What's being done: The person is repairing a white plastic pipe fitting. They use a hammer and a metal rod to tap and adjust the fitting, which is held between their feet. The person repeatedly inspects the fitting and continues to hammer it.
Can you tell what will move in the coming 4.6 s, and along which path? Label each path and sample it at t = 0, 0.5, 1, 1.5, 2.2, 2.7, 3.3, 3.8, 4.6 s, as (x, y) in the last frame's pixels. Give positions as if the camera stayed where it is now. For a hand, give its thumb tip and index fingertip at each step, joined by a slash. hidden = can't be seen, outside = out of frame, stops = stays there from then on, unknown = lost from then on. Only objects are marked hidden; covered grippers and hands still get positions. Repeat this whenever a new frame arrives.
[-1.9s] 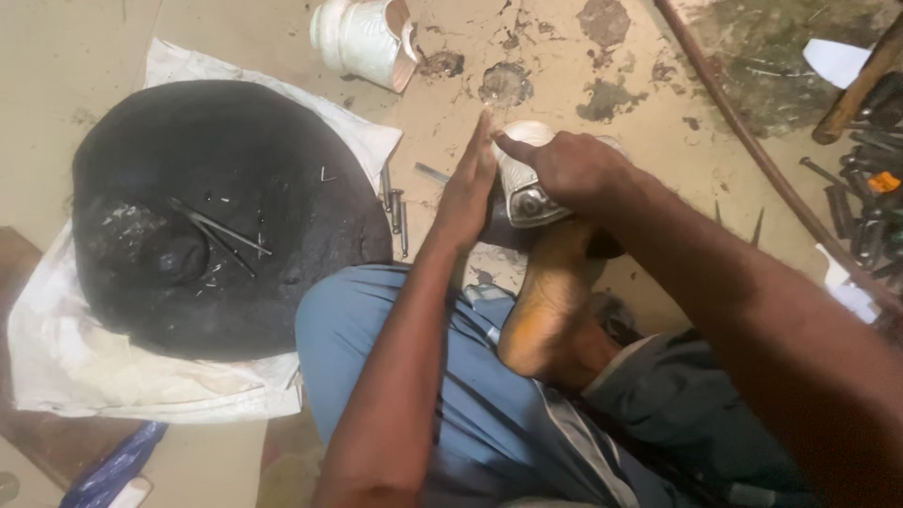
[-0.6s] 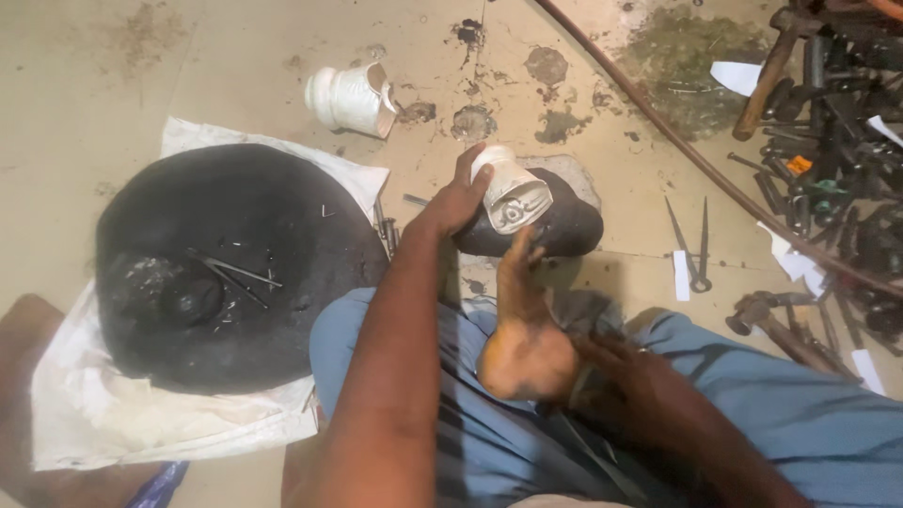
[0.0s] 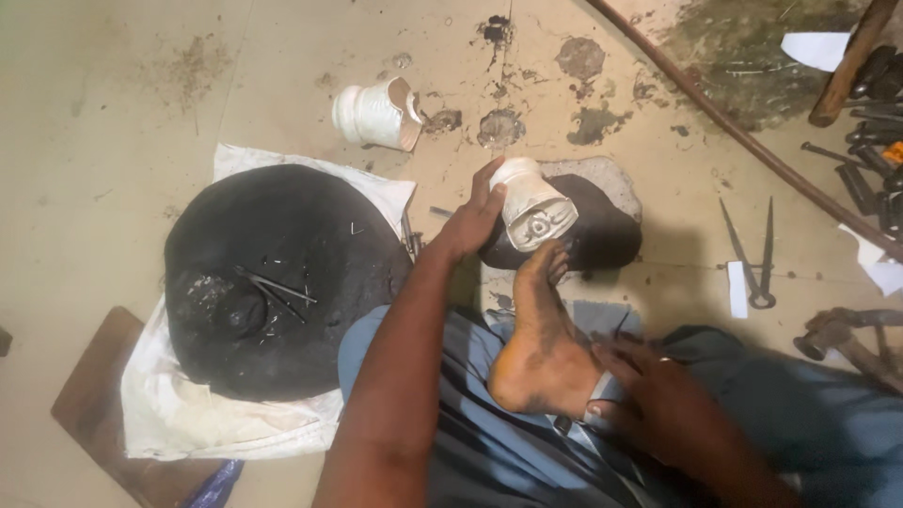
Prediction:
dark-handled hammer: hidden hidden hidden hidden hidden (736, 338) (650, 199) (694, 212) (670, 212)
short metal rod punch: (443, 212) (443, 212) (443, 212) (443, 212) (433, 223) (425, 233) (421, 260) (426, 233) (462, 216)
left hand: (499, 189)/(495, 162) (533, 158)/(522, 148) (527, 161)/(523, 150) (527, 166)/(515, 151) (462, 221)/(468, 213) (444, 225)/(441, 215) (437, 230)/(439, 228) (457, 226)/(462, 227) (471, 208)/(476, 204)
right hand: (602, 411)/(598, 342) (634, 478)/(618, 453) (622, 472)/(606, 434) (650, 491)/(643, 433) (700, 473)/(716, 451) (732, 389)/(745, 395) (625, 209)/(633, 202) (668, 245)/(660, 246) (632, 237)/(654, 232)

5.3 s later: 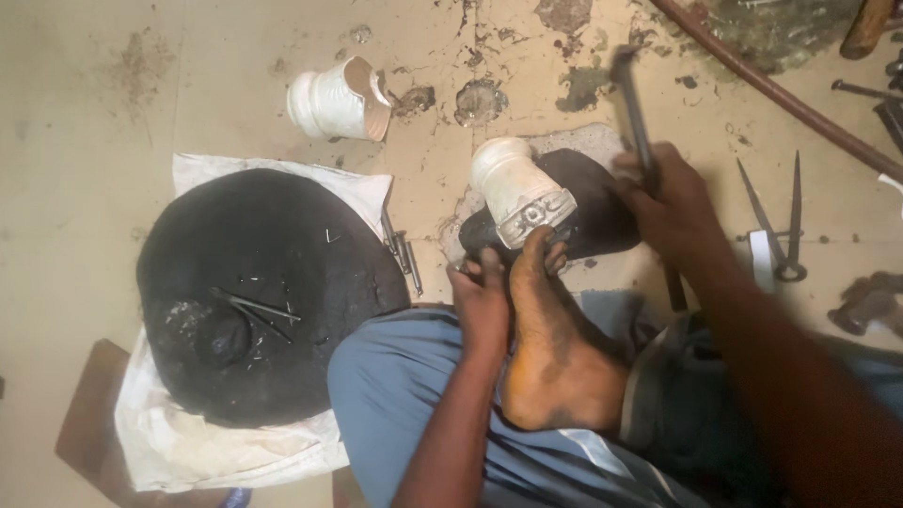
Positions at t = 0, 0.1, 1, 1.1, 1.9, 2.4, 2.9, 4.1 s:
white pipe fitting: (521, 190) (521, 190) (521, 190) (521, 190) (499, 209) (506, 190) (463, 181) (463, 181)
small black oblong base block: (578, 209) (578, 209) (578, 209) (578, 209) (539, 246) (522, 252) (439, 243) (439, 243)
dark-handled hammer: (645, 155) (606, 148) (651, 415) (653, 456) hidden hidden hidden (457, 420)
short metal rod punch: (466, 267) (474, 279) (460, 271) (469, 280) (465, 280) (439, 227) (419, 186) (492, 150)
left hand: (491, 260)/(482, 272) (514, 263)/(484, 272) (475, 270)/(465, 275) (481, 289)/(470, 281) (489, 281)/(454, 264) (480, 245)/(451, 202) (427, 194)/(420, 186) (490, 159)/(489, 145)
right hand: (619, 183)/(629, 166) (579, 171)/(588, 157) (689, 478)/(679, 457) (712, 506)/(700, 487) (560, 189)/(557, 158) (572, 201)/(573, 183) (557, 315)/(571, 283) (407, 194)/(399, 192)

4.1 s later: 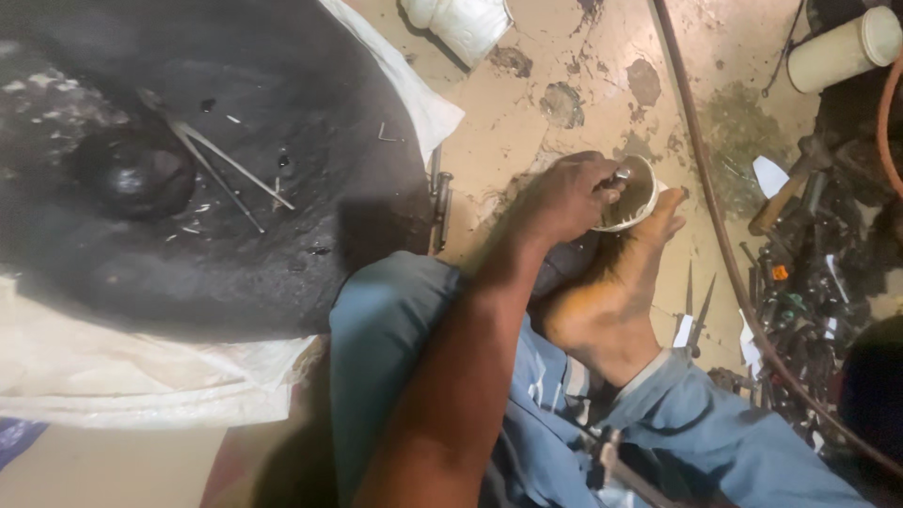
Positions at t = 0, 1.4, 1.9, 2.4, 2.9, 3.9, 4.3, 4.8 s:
dark-handled hammer: (635, 480) (680, 248) (700, 247) (731, 251) (678, 241) (656, 239) (714, 234) (755, 232)
short metal rod punch: (615, 178) (611, 191) (607, 189) (614, 189) (602, 192) (600, 185) (614, 172) (611, 180)
left hand: (617, 185)/(617, 172) (592, 194)/(604, 189) (583, 192)/(603, 189) (590, 184)/(597, 183) (591, 189)/(596, 187) (593, 177)/(595, 186) (613, 187)/(613, 167) (591, 183)/(603, 179)
right hand: (677, 196)/(595, 174) (685, 304)/(695, 271) (682, 306)/(682, 283) (708, 319)/(723, 282) (685, 305)/(686, 273) (673, 312)/(671, 276) (704, 310)/(733, 270) (700, 297)/(719, 262)

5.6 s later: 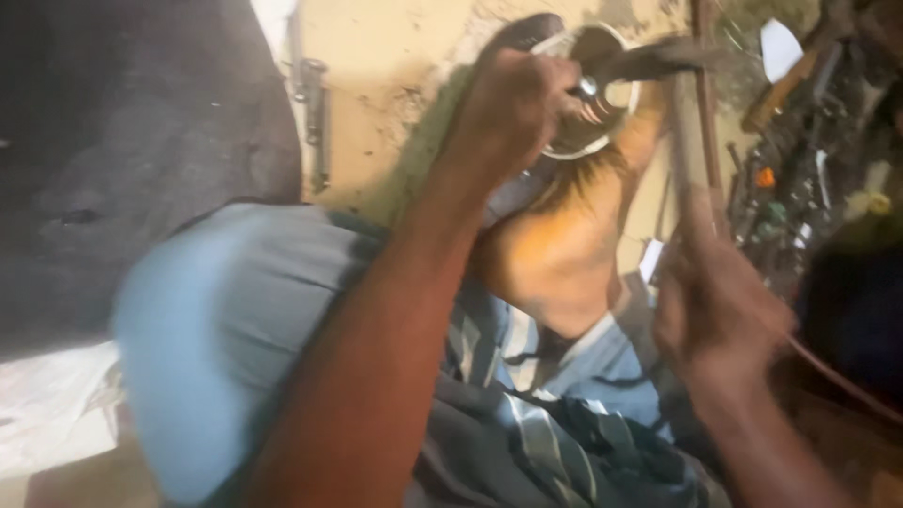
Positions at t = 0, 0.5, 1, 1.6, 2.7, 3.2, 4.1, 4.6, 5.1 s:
white pipe fitting: (590, 93) (590, 93) (590, 93) (590, 93) (590, 93) (590, 93) (585, 118) (587, 102) (578, 115)
dark-handled hammer: (690, 155) (651, 169) (731, 156) (646, 169) (642, 185) (639, 178) (795, 338) (821, 324) (798, 273)
short metal rod punch: (583, 89) (579, 87) (593, 76) (581, 89) (583, 108) (581, 97) hidden hidden (552, 51)
left hand: (571, 76)/(575, 87) (567, 82)/(579, 76) (557, 95)/(580, 72) (559, 102)/(581, 81) (563, 108)/(578, 103) (576, 101)/(604, 75) (542, 78)/(552, 64) (555, 57)/(562, 49) (549, 84)/(551, 72)
right hand: (673, 263)/(696, 210) (650, 262)/(665, 212) (658, 272)/(676, 233) (648, 274)/(663, 214) (652, 280)/(666, 218) (651, 279)/(662, 219) (730, 397)/(770, 358) (742, 388)/(781, 352) (753, 348)/(782, 295)

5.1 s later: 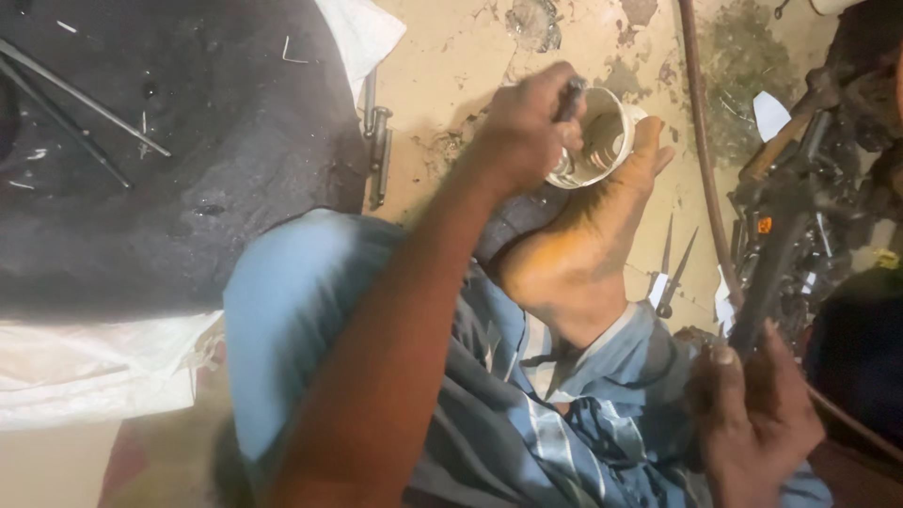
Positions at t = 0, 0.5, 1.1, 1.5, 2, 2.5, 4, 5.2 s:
dark-handled hammer: (763, 289) (676, 224) (700, 214) (662, 208) (632, 208) (635, 206) (753, 241) (709, 242)
short metal rod punch: (570, 99) (582, 141) (593, 121) (576, 131) (564, 142) (574, 138) (597, 140) (588, 139)
left hand: (566, 124)/(567, 115) (586, 155)/(580, 133) (567, 133)/(562, 115) (563, 142)/(552, 138) (570, 140)/(555, 143) (557, 136)/(573, 121) (555, 148)/(590, 138) (575, 148)/(593, 122)
right hand: (727, 352)/(751, 308) (668, 300)/(692, 259) (655, 292)/(681, 245) (654, 298)/(685, 259) (635, 301)/(659, 247) (635, 307)/(655, 254) (646, 290)/(644, 254) (678, 319)/(721, 285)

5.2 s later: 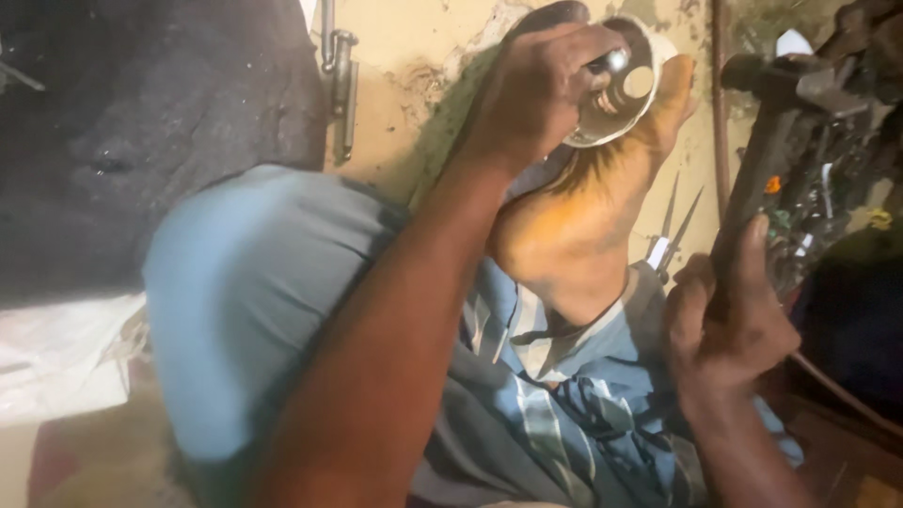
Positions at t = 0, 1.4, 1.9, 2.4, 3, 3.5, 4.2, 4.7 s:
dark-handled hammer: (752, 181) (769, 185) (737, 162) (782, 164) (784, 175) (736, 164) (647, 164) (649, 157)
left hand: (594, 76)/(618, 40) (584, 63)/(558, 59) (579, 62)/(555, 57) (582, 73)/(588, 56) (567, 87)/(565, 84) (578, 82)/(582, 63) (576, 97)/(569, 98) (570, 71)/(578, 68)
right hand: (709, 272)/(764, 231) (714, 272)/(770, 229) (707, 248)/(744, 204) (693, 269)/(741, 232) (653, 266)/(668, 220) (680, 252)/(705, 205) (649, 256)/(675, 204) (655, 256)/(669, 208)

